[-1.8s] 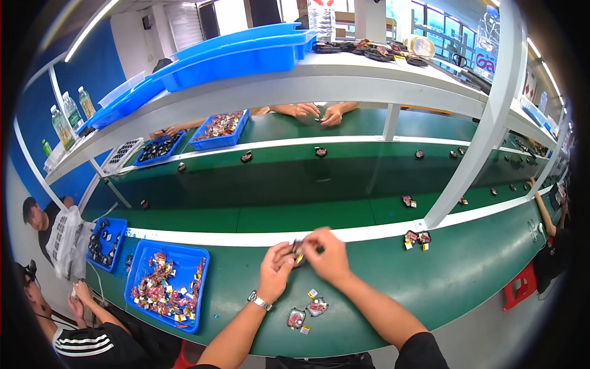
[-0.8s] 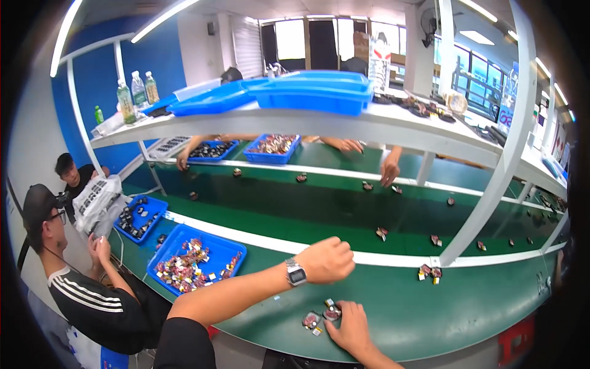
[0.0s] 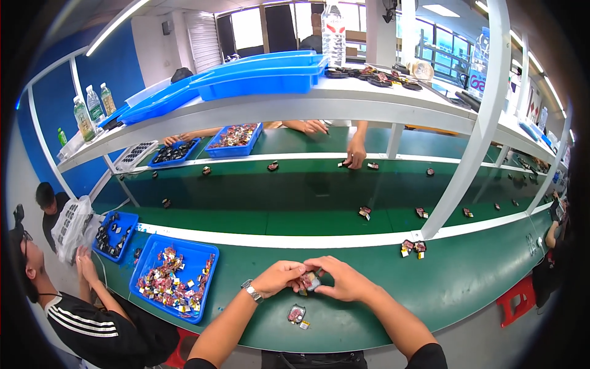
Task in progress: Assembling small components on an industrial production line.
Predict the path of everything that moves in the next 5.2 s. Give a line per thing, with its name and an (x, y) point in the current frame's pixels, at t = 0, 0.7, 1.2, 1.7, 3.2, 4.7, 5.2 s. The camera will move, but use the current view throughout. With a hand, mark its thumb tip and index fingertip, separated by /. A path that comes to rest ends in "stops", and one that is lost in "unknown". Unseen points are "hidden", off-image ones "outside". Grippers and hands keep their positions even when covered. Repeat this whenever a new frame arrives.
black casing with red circuit board and battery: (310, 280) (305, 270) (304, 268) (302, 265) (387, 274) (413, 260) (413, 260)
black casing with red circuit board and battery: (297, 315) (297, 315) (297, 315) (297, 315) (297, 315) (298, 314) (305, 275)
left hand: (304, 269)/(313, 273) (299, 265)/(305, 259) (299, 269)/(305, 259) (296, 265)/(302, 255) (297, 269)/(302, 261) (302, 267)/(308, 264) (300, 267)/(310, 264)
right hand: (318, 289)/(307, 263) (312, 264)/(306, 259) (309, 273)/(305, 266) (312, 282)/(309, 276) (387, 272)/(388, 270) (298, 324)/(304, 303) (302, 287)/(304, 266)

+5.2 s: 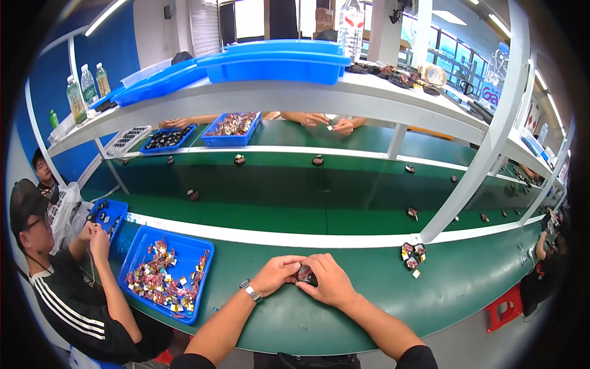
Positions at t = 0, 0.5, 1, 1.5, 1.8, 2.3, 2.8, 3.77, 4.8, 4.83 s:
black casing with red circuit board and battery: (304, 274) (307, 268) (309, 267) (309, 266) (309, 265) (309, 266) (311, 266) (308, 265) (310, 263) (308, 260)
left hand: (298, 265)/(308, 262) (296, 264)/(303, 259) (298, 269)/(305, 259) (298, 267)/(304, 259) (297, 267)/(303, 259) (297, 268)/(302, 261) (297, 268)/(302, 261) (297, 265)/(302, 256) (293, 254)/(295, 250) (292, 251)/(294, 247)
right hand: (301, 286)/(303, 264) (309, 279)/(309, 270) (309, 274)/(308, 269) (307, 273)/(307, 267) (306, 272)/(304, 266) (303, 274)/(301, 268) (306, 274)/(304, 267) (308, 268)/(307, 263) (326, 268)/(329, 255) (337, 265)/(340, 252)

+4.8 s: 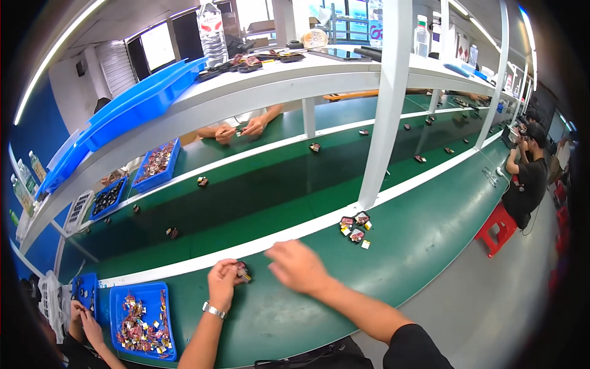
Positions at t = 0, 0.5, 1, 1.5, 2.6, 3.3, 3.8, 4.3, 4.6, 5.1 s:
black casing with red circuit board and battery: (357, 235) (357, 235) (357, 235) (352, 242) (352, 248) stops
black casing with red circuit board and battery: (242, 272) (240, 224) (269, 215) stops
black casing with red circuit board and battery: (362, 219) (362, 219) (362, 219) (362, 219) (362, 218) (309, 269) (260, 289) (259, 294) stops
thin black pry tool: hidden (378, 228) (378, 225) (376, 228) hidden hidden (263, 285) (266, 288) stops
left hand: (234, 265)/(235, 261) (235, 220)/(236, 217) (317, 248)/(320, 238) (349, 251)/(348, 244) (317, 253)/(322, 253) (253, 281)/(258, 281) (253, 285)/(259, 284) (251, 289)/(256, 287) stops
right hand: (274, 267)/(271, 254) (375, 232)/(377, 223) (378, 228)/(375, 223) (371, 231)/(371, 229) (359, 222)/(361, 211) (304, 264)/(302, 262) (262, 287)/(260, 283) (261, 291)/(261, 286) stops

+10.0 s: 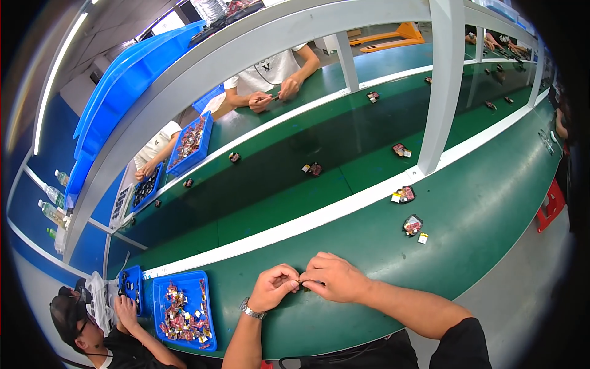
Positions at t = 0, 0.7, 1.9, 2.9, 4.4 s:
black casing with red circuit board and battery: (300, 282) (299, 282) (309, 276) (311, 275) (310, 269)
thin black pry tool: (313, 282) (312, 283) (322, 276) (323, 273) (321, 271)
left hand: (296, 283)/(296, 280) (294, 283)/(296, 280) (307, 277)/(312, 262) (306, 278)/(314, 261) (302, 268)/(310, 259)
right hand: (308, 285)/(303, 281) (307, 285)/(302, 281) (318, 284)/(315, 280) (316, 282)/(312, 278) (312, 275)/(307, 269)

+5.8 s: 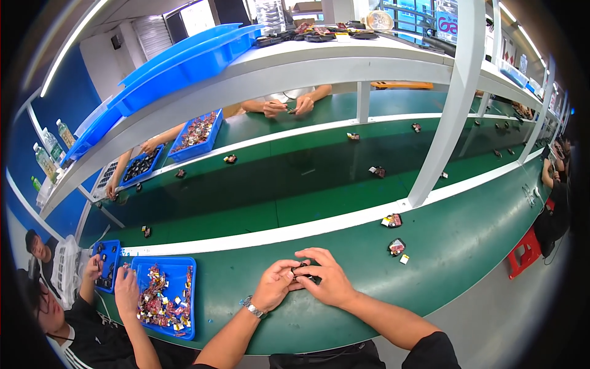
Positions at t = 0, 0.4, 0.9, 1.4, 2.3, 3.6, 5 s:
black casing with red circuit board and battery: (301, 272) (298, 273) (297, 272) (298, 273) (297, 273) (303, 273) (326, 279)
thin black pry tool: (310, 277) (309, 277) (309, 270) (309, 270) (310, 268) (316, 276) (343, 277)
right hand: (301, 279)/(296, 272) (302, 275)/(299, 268) (303, 276)/(300, 271) (304, 276)/(300, 271) (303, 278)/(302, 273) (306, 279)/(304, 276) (334, 284)/(332, 280)

